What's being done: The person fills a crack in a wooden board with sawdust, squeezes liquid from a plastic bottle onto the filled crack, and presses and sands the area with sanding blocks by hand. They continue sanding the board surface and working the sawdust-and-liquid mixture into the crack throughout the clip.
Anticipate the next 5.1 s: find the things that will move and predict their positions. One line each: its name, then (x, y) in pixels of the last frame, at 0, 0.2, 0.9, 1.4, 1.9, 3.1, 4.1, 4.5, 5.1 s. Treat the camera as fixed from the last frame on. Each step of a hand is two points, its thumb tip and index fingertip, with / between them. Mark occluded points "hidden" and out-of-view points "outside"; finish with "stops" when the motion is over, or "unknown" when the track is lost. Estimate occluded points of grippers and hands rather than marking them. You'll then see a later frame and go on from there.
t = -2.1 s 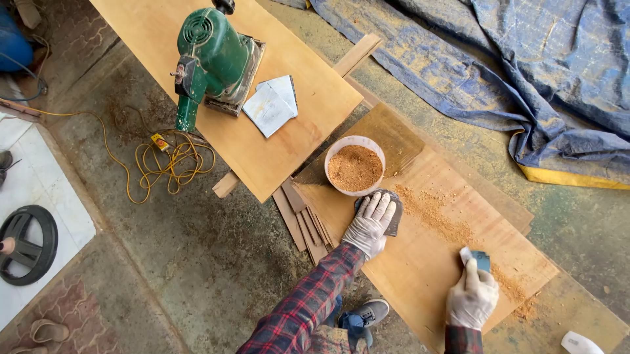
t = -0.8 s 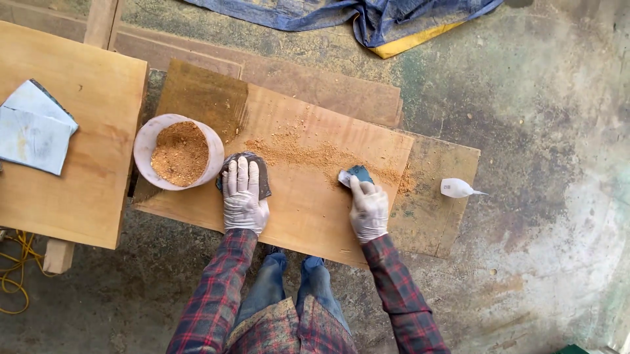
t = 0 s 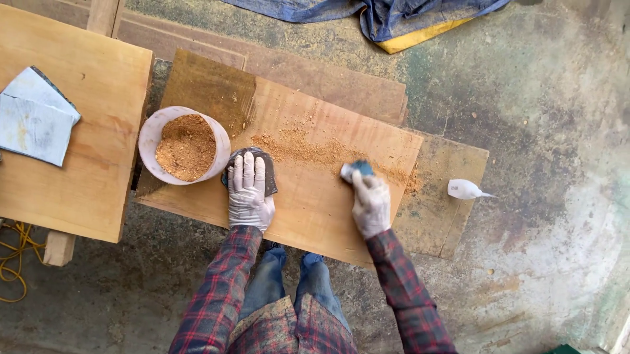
blue folded sandpaper: (356, 170) (363, 160) (375, 141) (359, 166) (329, 133) (292, 141) (319, 193) (321, 174) (334, 171)
left hand: (268, 186)/(259, 156) (268, 187)/(260, 158) (265, 189)/(257, 159) (263, 194)/(260, 163) (268, 195)/(258, 163) (263, 199)/(254, 170) (262, 200)/(260, 171) (266, 195)/(257, 169) (270, 196)/(260, 169)
right hand: (361, 190)/(355, 174) (363, 178)/(358, 164) (376, 155)/(370, 141) (370, 174)/(364, 161) (338, 146)/(323, 135) (310, 150)/(293, 147) (326, 209)/(314, 194) (327, 192)/(316, 176) (337, 185)/(327, 172)

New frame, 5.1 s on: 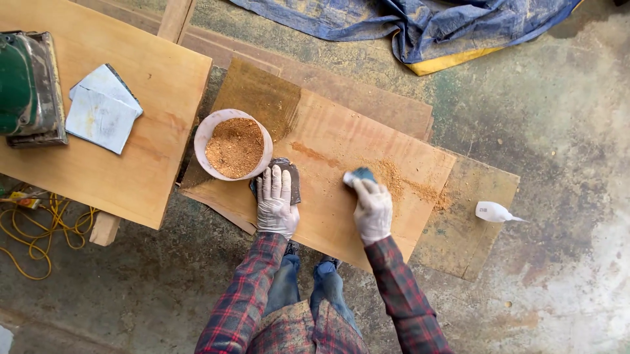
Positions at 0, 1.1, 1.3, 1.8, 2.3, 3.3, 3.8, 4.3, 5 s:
blue folded sandpaper: (359, 177) (369, 161) (391, 196) (333, 175) (313, 136) (311, 152) (386, 147) (348, 190) (367, 182)
right hand: (361, 191)/(352, 178) (368, 176)/(361, 160) (381, 205)/(383, 189) (335, 190)/(328, 177) (319, 152)/(309, 140) (314, 165)/(305, 154) (384, 161)/(378, 142) (354, 204)/(346, 191) (372, 191)/(367, 177)

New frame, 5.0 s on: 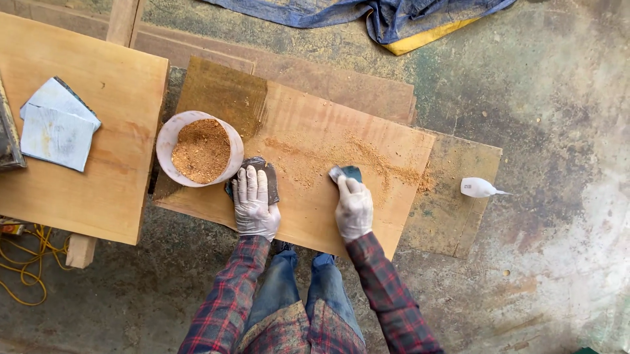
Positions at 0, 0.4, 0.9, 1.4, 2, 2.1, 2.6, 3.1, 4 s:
blue folded sandpaper: (345, 174) (378, 162) (362, 203) (403, 160) (417, 161) (403, 177) (406, 165) (360, 205) (412, 156)
right hand: (351, 182)/(345, 169) (381, 178)/(374, 165) (367, 219)/(359, 204) (403, 175)/(399, 160) (417, 173)/(412, 162) (405, 189)/(397, 178) (405, 180)/(402, 174) (369, 223)/(356, 207) (402, 164)/(399, 150)

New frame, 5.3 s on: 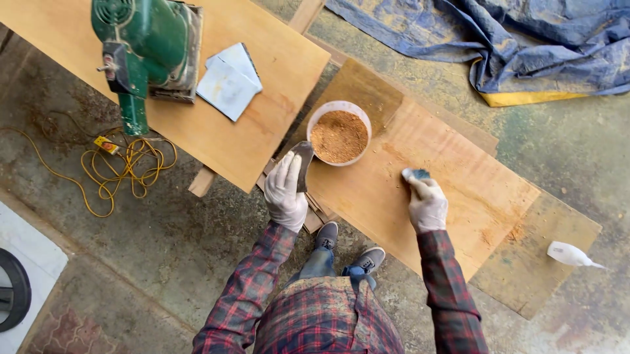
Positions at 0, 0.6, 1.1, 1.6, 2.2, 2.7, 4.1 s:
blue folded sandpaper: (415, 175) (403, 187) (449, 199) (505, 183) (410, 162) (442, 192) (528, 271)
dark gray sanding pad: (299, 163) (302, 160) (214, 92) (229, 97) (325, 192) (295, 193) (274, 185)
plastic tub of sawdust: (339, 133) (330, 139) (231, 55) (245, 62) stops
left hand: (297, 176)/(298, 157) (308, 168)/(308, 167) (203, 92)/(196, 96) (228, 115)/(238, 97) (330, 211)/(340, 184) (301, 211)/(299, 195) (274, 183)/(262, 182)
right hand: (413, 185)/(409, 178) (401, 202)/(398, 186) (442, 211)/(445, 196) (493, 188)/(494, 182) (406, 175)/(401, 165) (436, 202)/(435, 192) (527, 277)/(529, 274)

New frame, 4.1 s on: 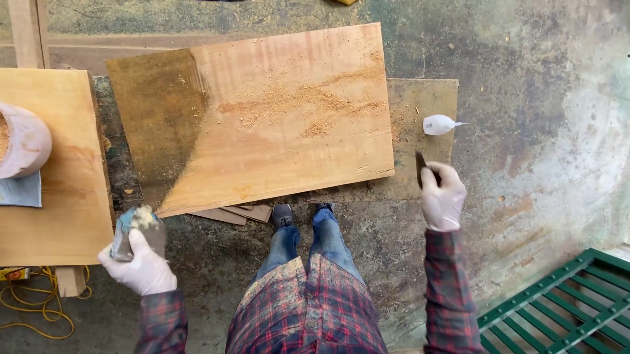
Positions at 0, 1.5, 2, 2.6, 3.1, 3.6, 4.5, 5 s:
blue folded sandpaper: (421, 167) (293, 87) (366, 99) (377, 164) (297, 140) (240, 143) stops
dark gray sanding pad: (138, 232) (202, 153) (204, 155) (61, 233) (0, 201) (66, 227) (154, 212) (191, 205)
plastic tub of sawdust: (15, 141) (15, 141) (15, 141) (15, 141) outside (59, 162) (345, 188) (163, 161)
left hand: (135, 231)/(121, 237) (222, 163)/(212, 154) (221, 162)/(213, 153) (81, 207)/(13, 216) (14, 186)/outside (103, 224)/(107, 215) (321, 226)/(325, 218) (192, 196)/(188, 195)
right hand: (422, 174)/(422, 170) (311, 95)/(297, 91) (372, 111)/(365, 104) (376, 176)/(365, 165) (289, 155)/(272, 153) (219, 198)/(206, 177) (391, 175)/(391, 168) (396, 171)/(390, 160)

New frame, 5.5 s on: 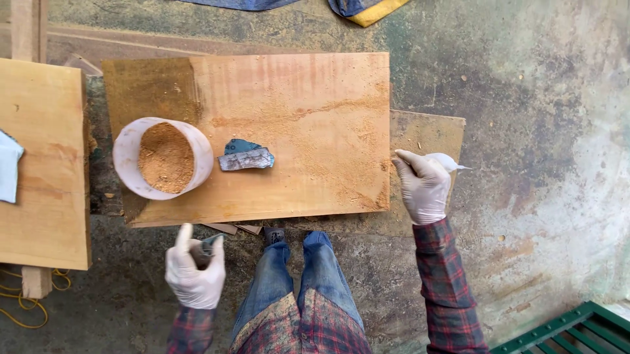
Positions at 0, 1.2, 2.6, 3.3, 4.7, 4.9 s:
blue folded sandpaper: (246, 155) (374, 202) (381, 169) (386, 166) (384, 183) (345, 169)
dark gray sanding pad: (205, 250) (278, 178) stops
left hand: (218, 236)/(190, 226) (291, 188)/(278, 161) (290, 181)/(278, 156) stops
right hand: (388, 163)/(391, 150) (385, 215)/(383, 199) (394, 174)/(389, 163) (386, 179)/(387, 164) (372, 193)/(377, 180) (348, 188)/(350, 172)

